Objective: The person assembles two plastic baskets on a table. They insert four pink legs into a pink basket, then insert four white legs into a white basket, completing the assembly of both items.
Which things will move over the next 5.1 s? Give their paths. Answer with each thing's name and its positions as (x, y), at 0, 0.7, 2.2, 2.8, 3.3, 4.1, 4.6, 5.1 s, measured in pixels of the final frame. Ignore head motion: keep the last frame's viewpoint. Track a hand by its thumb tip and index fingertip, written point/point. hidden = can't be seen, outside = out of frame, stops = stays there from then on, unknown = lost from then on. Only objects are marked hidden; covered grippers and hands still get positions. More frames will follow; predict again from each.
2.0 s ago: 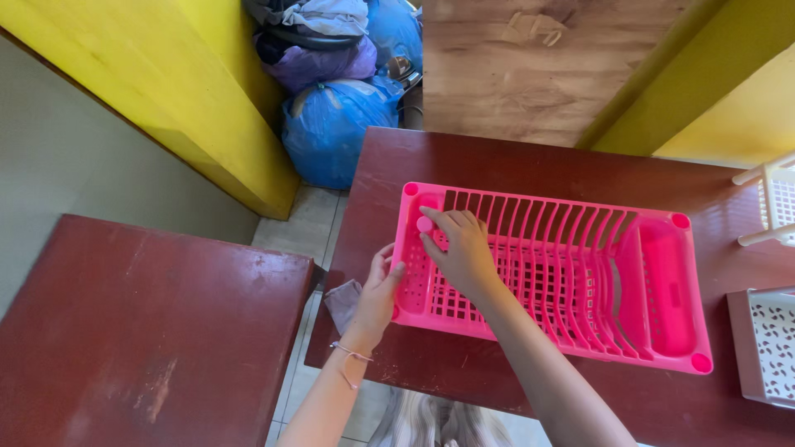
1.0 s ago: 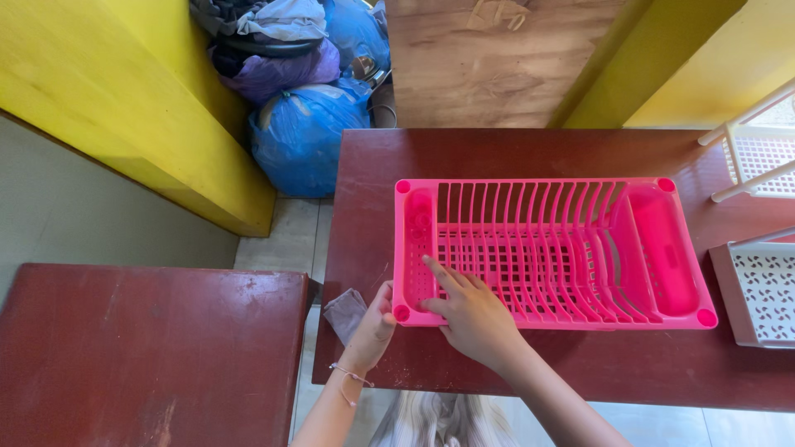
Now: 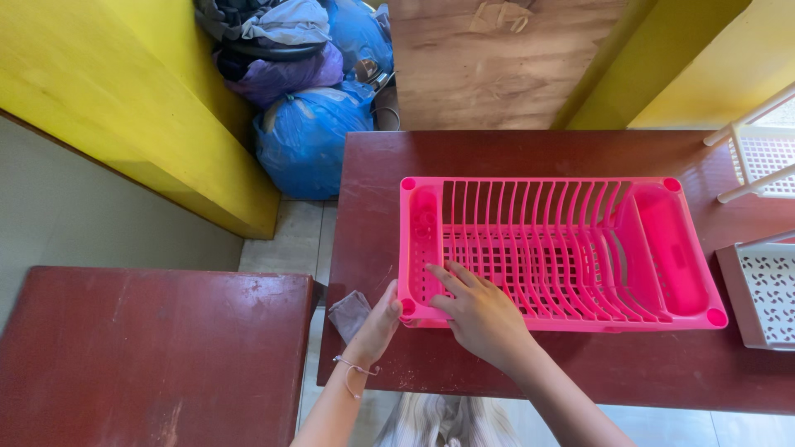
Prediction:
pink slatted dish rack tray: (554, 253) (554, 257) (543, 259) (523, 258) (563, 264) (541, 261) stops
left hand: (394, 303)/(414, 279) (371, 293)/(418, 282) (693, 346)/(680, 330) (702, 342)/(688, 328) (691, 348)/(695, 326) (370, 197)/(383, 188) (384, 189)/(408, 190) (382, 188)/(413, 193)
right hand: (450, 318)/(434, 303) (448, 318)/(433, 301) (702, 307)/(658, 288) (685, 299)/(624, 299) (699, 284)/(672, 275) (438, 213)/(448, 183) (418, 200)/(409, 184) (418, 197)/(406, 183)

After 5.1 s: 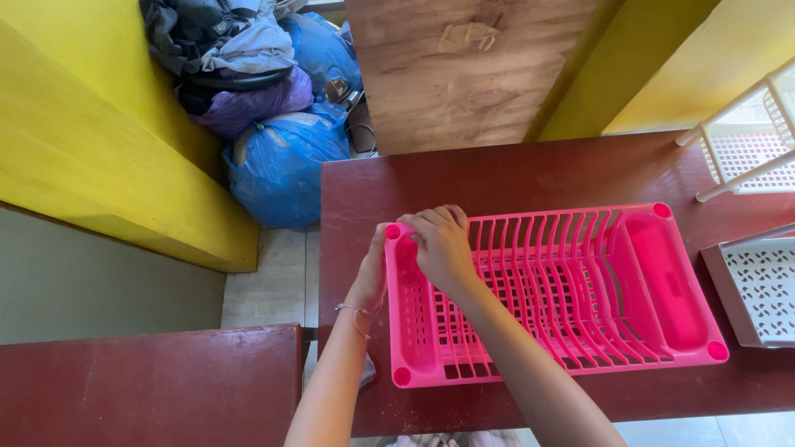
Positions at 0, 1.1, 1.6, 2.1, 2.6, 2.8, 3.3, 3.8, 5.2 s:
pink slatted dish rack tray: (547, 294) (530, 291) (525, 295) stops
left hand: (377, 226)/(408, 228) (401, 241)/(390, 221) (397, 242)/(389, 226) (394, 243)/(387, 223) (392, 243)/(387, 224) (394, 243)/(388, 225) (397, 243)/(390, 225) (398, 244)/(390, 225) (397, 254)/(384, 232)
right hand: (415, 234)/(402, 221) (632, 230)/(646, 193) (633, 229)/(644, 207) (636, 231)/(645, 207) (634, 227)/(648, 211) (635, 227)/(645, 207) stops

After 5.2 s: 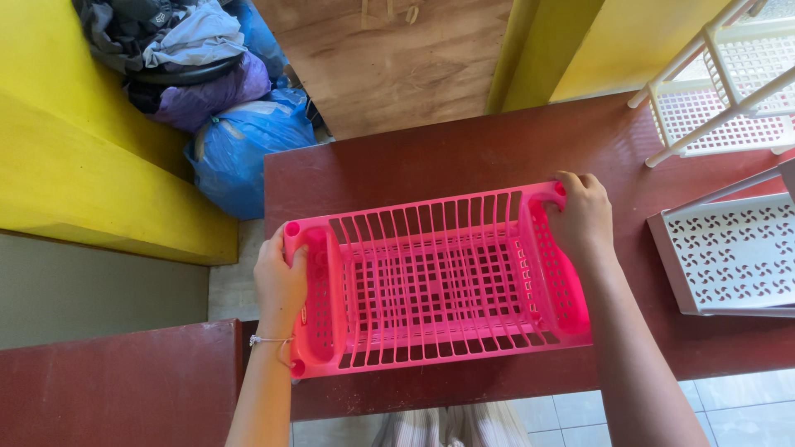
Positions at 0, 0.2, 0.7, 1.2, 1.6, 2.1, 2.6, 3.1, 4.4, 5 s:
pink slatted dish rack tray: (432, 279) (432, 280) (432, 280) (433, 279) (436, 276) (443, 272) (447, 270) (442, 272) (442, 265) (438, 256)
left hand: (302, 246)/(288, 224) (302, 246)/(288, 223) (303, 245)/(289, 223) (303, 245)/(289, 224) (312, 285)/(300, 254) (289, 299)/(314, 282) (293, 304)/(324, 294) (285, 311)/(320, 289) (301, 320)/(314, 297) (366, 315)/(327, 270)
right hand: (549, 204)/(557, 175) (549, 204)/(555, 176) (550, 204)/(556, 177) (549, 204)/(557, 177) (548, 202)/(557, 175) (457, 227)/(466, 180) (374, 344)/(350, 313) (369, 351)/(351, 325) (600, 279)/(573, 263) (617, 279)/(579, 273)

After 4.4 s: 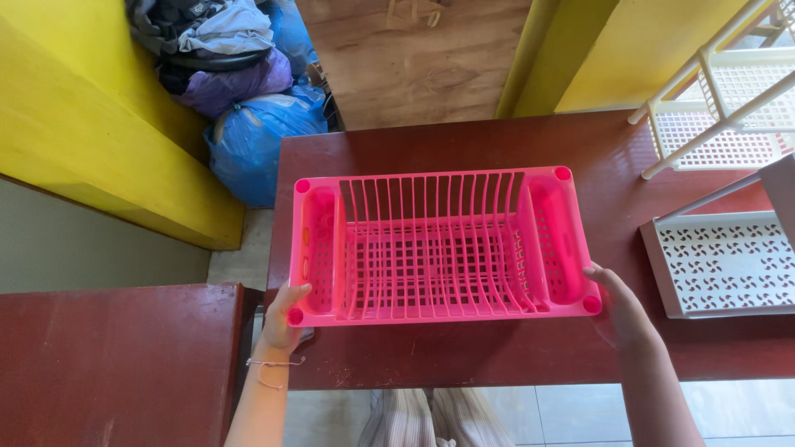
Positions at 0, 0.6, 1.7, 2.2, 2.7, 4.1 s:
left hand: (301, 287)/(315, 268) (366, 279)/(333, 233) (486, 314)/(490, 315) (484, 319)/(486, 320) (490, 318)/(492, 316) (304, 255)/(312, 232)
right hand: (588, 268)/(564, 254) (605, 275)/(569, 269) (614, 317)/(557, 281) (570, 188)/(557, 188) (555, 188)/(568, 162) (577, 234)/(569, 199)

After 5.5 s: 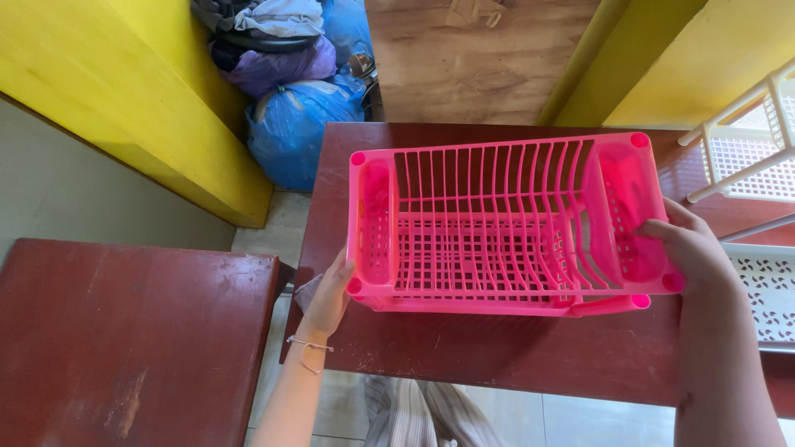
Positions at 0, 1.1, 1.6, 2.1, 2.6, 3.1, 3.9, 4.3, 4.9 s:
pink slatted dish rack tray: (509, 220) (181, 276) (161, 342) (155, 346) (151, 336) stops
left hand: (349, 260)/(364, 236) (80, 377)/(96, 372) outside (101, 446)/outside (256, 320)/(235, 289) (384, 291)/(375, 271) (375, 292)/(356, 292) (374, 291)/(360, 289) (375, 294)/(371, 285)
right hand: (638, 227)/(633, 194) (304, 219)/(291, 181) (244, 267)/(233, 235) (245, 257)/(232, 228) (309, 212)/(305, 194) (483, 296)/(473, 271) (503, 317)/(480, 299) stops

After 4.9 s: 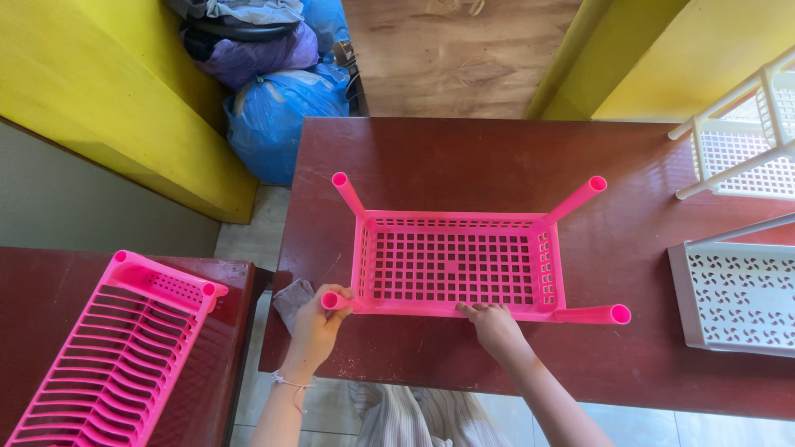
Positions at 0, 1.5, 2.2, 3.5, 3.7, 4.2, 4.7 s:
pink tube leg: (338, 300) (337, 301) (350, 302) (363, 276) (412, 271) (466, 269) (458, 250)
left hand: (351, 306)/(346, 297) (351, 310)/(349, 298) (372, 299)/(366, 307) (347, 261)/(358, 261) (400, 294)/(391, 272) (398, 327)/(407, 310) (382, 292)/(371, 272)
right hand: (484, 320)/(462, 303) (486, 323)/(463, 304) (378, 313)/(378, 301) (390, 300)/(395, 271) (445, 288)/(442, 269) (504, 289)/(493, 268) (422, 292)/(424, 263)

